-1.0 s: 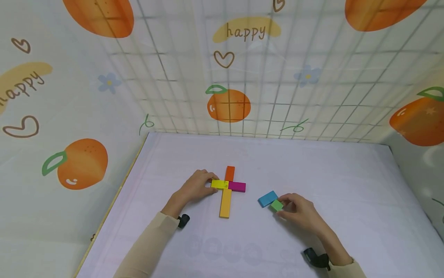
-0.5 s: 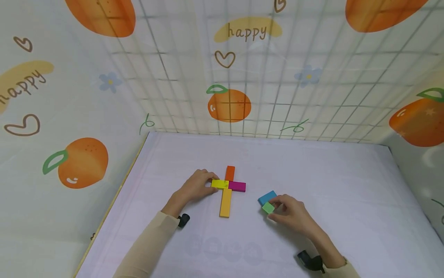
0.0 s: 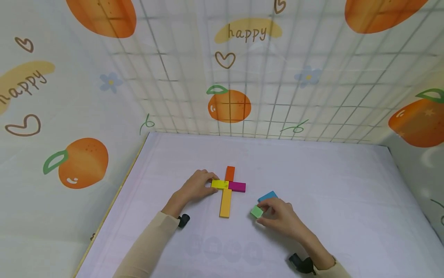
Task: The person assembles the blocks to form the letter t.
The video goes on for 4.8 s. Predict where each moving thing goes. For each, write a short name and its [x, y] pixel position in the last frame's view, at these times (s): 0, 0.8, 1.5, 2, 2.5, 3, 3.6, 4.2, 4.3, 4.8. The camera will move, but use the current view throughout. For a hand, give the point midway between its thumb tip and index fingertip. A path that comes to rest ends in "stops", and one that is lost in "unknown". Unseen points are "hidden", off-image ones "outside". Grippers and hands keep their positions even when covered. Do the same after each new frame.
green square block: [257, 212] [241, 218] [232, 225] stops
right hand: [256, 214] [240, 220] [231, 226] [229, 227] [229, 226] [228, 227] [228, 227] [237, 220] [240, 218] [253, 210]

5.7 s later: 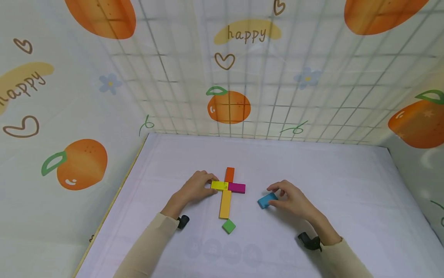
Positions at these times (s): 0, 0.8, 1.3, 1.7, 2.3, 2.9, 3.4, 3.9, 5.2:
blue rectangular block: [268, 201] [267, 200] [267, 201] [267, 200] [267, 202] [263, 208] [260, 211] [255, 217] [247, 231]
right hand: [267, 197] [267, 198] [266, 200] [267, 200] [266, 202] [263, 208] [259, 212] [255, 218] [247, 233]

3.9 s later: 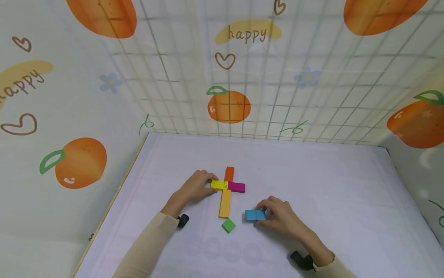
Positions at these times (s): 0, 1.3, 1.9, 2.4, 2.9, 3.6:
blue rectangular block: [255, 215] [247, 230] stops
right hand: [255, 217] [246, 232] [245, 234] [244, 234] [244, 234] [249, 222]

